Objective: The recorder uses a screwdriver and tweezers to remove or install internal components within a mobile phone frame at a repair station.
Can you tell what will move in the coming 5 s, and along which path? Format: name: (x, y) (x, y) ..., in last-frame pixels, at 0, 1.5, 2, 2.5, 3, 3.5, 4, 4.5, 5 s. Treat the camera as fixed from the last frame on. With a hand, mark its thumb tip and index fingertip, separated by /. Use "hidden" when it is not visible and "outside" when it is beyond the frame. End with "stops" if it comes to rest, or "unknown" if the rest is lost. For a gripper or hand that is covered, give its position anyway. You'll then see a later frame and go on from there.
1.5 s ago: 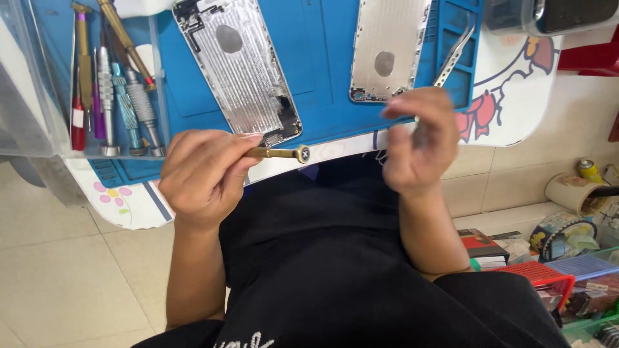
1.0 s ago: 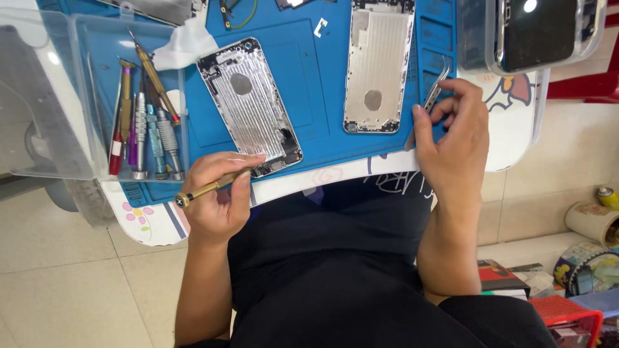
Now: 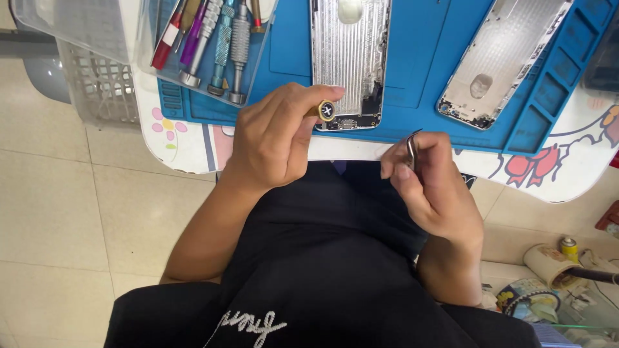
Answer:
gold precision screwdriver: (319, 112) (336, 100) (337, 100) (337, 100) (339, 103) (338, 111) (350, 133) (367, 163) (388, 136)
curved metal tweezers: (412, 155) (357, 132) (358, 132) (358, 132) (408, 133) (575, 118) (561, 99) (561, 120) (561, 120)
left hand: (319, 103)/(333, 86) (324, 103)/(341, 85) (323, 103)/(341, 87) (323, 103)/(345, 81) (331, 104)/(343, 89) (329, 109)/(348, 94) (352, 127)/(362, 116) (365, 157)/(368, 148) (360, 158)/(352, 123)
right hand: (402, 167)/(404, 151) (362, 135)/(363, 122) (361, 133)/(362, 121) (359, 134)/(362, 122) (396, 132)/(407, 115) (564, 146)/(574, 115) (536, 129)/(543, 107) (372, 177)/(388, 143) (426, 152)/(414, 131)

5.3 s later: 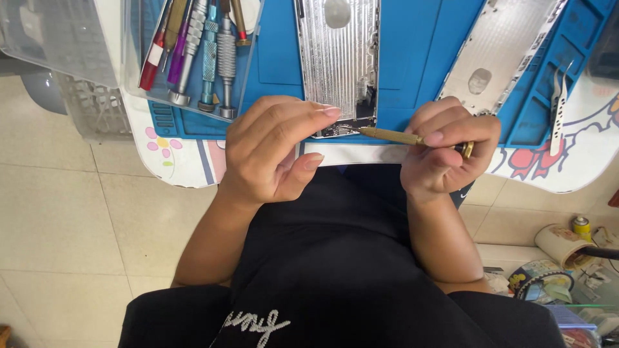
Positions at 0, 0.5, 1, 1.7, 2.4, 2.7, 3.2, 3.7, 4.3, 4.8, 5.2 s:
gold precision screwdriver: (408, 139) (394, 142) (401, 136) (415, 130) (433, 129) (436, 128) (478, 130) (490, 131) (489, 131) (486, 129) (483, 126)
left hand: (324, 152)/(328, 116) (323, 150)/(331, 112) (321, 144)/(330, 111) (351, 139)/(347, 121) (343, 131)/(338, 131) (343, 133)/(337, 131) (340, 129)/(334, 128) (377, 91)/(381, 86) outside outside outside
right hand: (449, 164)/(444, 134) (421, 167)/(417, 135) (432, 158)/(425, 127) (473, 146)/(450, 118) (500, 145)/(470, 120) (506, 142)/(475, 116) (543, 155)/(512, 122) (552, 159)/(519, 130) (551, 153)/(515, 128) (548, 152)/(514, 127) (545, 149)/(512, 124)

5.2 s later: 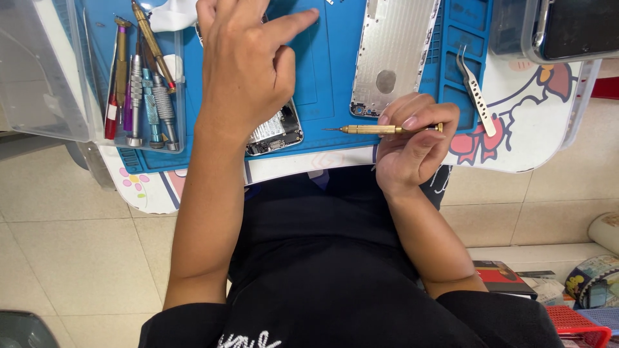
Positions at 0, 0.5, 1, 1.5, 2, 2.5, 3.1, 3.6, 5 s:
gold precision screwdriver: (384, 129) (383, 130) (383, 127) (384, 126) (384, 125) (390, 124) (388, 125) (387, 129) (310, 106)
left hand: (274, 47)/(309, 15) (278, 38)/(300, 20) (273, 44)/(304, 23) (280, 43)/(308, 19) (276, 47)/(309, 16) (261, 167)/(259, 145) (272, 166)/(265, 147) (272, 164)/(251, 138) (266, 159)/(257, 139)
right hand: (436, 138)/(413, 122) (433, 139)/(411, 122) (432, 137)/(412, 120) (431, 135)/(412, 118) (431, 132)/(410, 115) (431, 134)/(409, 116) (429, 136)/(409, 116) (428, 140)/(408, 119) (314, 149)/(310, 141)

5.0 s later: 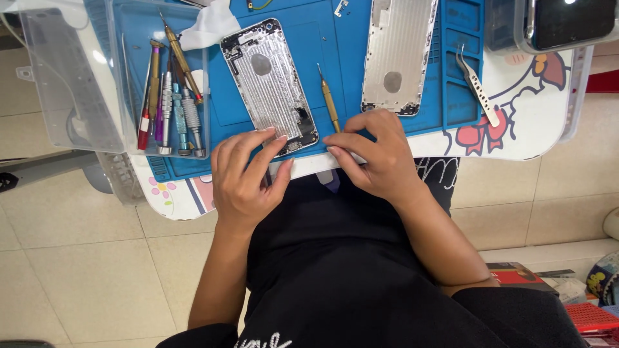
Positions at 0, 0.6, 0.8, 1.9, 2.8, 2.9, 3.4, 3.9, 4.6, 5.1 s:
curved metal tweezers: (478, 87) (476, 84) (483, 88) (330, 157) (325, 214) (325, 228) (368, 247) (332, 279) (337, 272) (473, 114)
silver phone frame with black components: (270, 89) (270, 89) (270, 89) (259, 99) (263, 166) (252, 189) (268, 213) (332, 242) (347, 239) (261, 195)
left hand: (290, 160)/(282, 140) (285, 161)/(277, 143) (285, 160)/(276, 142) (297, 187)/(265, 142) (224, 207)/(259, 165) (220, 220)/(300, 178) (225, 238)/(306, 187) (318, 244)/(358, 251) (339, 230)/(355, 263) (223, 207)/(287, 176)
right hand: (334, 148)/(332, 139) (471, 102)/(481, 80) (487, 114)/(483, 90) (332, 167)/(323, 160) (330, 223)/(317, 220) (328, 236)/(315, 231) (366, 245)/(358, 234) (345, 280)/(340, 265) (348, 275)/(342, 259) (490, 140)/(492, 110)

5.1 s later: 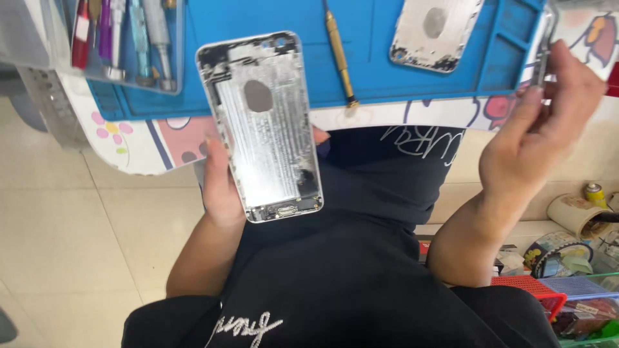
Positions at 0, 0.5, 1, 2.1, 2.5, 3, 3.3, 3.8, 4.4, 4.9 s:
gold precision screwdriver: (339, 53) (339, 53) (339, 53) (392, 97) (416, 131) (403, 137) (402, 137) (395, 136) (395, 138) (392, 141)
curved metal tweezers: (542, 58) (540, 43) stops
silver phone frame with black components: (261, 128) (248, 85) (276, 70) (286, 29) (291, 26) stops
tiny phone component: hidden hidden hidden hidden hidden hidden hidden hidden (283, 101) (288, 89)
left hand: (208, 139)/(293, 110) (207, 91)/(274, 63) (267, 110)/(213, 29) (307, 129)/(279, 56) (304, 131)/(296, 97) (294, 116)/(290, 111) (292, 113)/(287, 104) (291, 113)/(285, 109) (286, 106)/(284, 94) (286, 92)/(279, 91)
right hand: (545, 98)/(565, 56) (501, 82)/(529, 33) (353, 98)/(366, 54) (390, 111)/(410, 117) (443, 148)/(482, 146) (420, 150)/(456, 146) (416, 150)/(449, 147) (410, 148)/(442, 146) (408, 149)/(439, 145) (403, 152)/(431, 148)

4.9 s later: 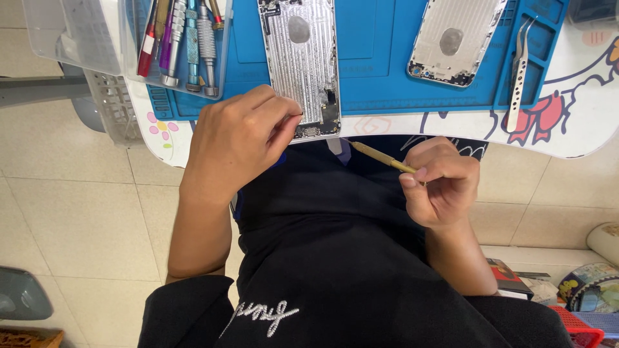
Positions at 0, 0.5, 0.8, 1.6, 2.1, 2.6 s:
gold precision screwdriver: (389, 161) (389, 163) (392, 188) (402, 205) (407, 193) (426, 188)
tiny phone component: (299, 114) (297, 106) (294, 119) (337, 192) (352, 186) (360, 194)
left hand: (296, 117)/(291, 115) (297, 107)/(284, 106) (288, 115)/(285, 113) (330, 190)/(337, 190) (341, 184)/(350, 184) (353, 192)/(361, 196)
right hand: (401, 172)/(427, 169) (398, 178)/(425, 171) (399, 223)/(417, 196) (425, 167)/(399, 177) (424, 181)/(403, 174) (356, 203)/(368, 189)

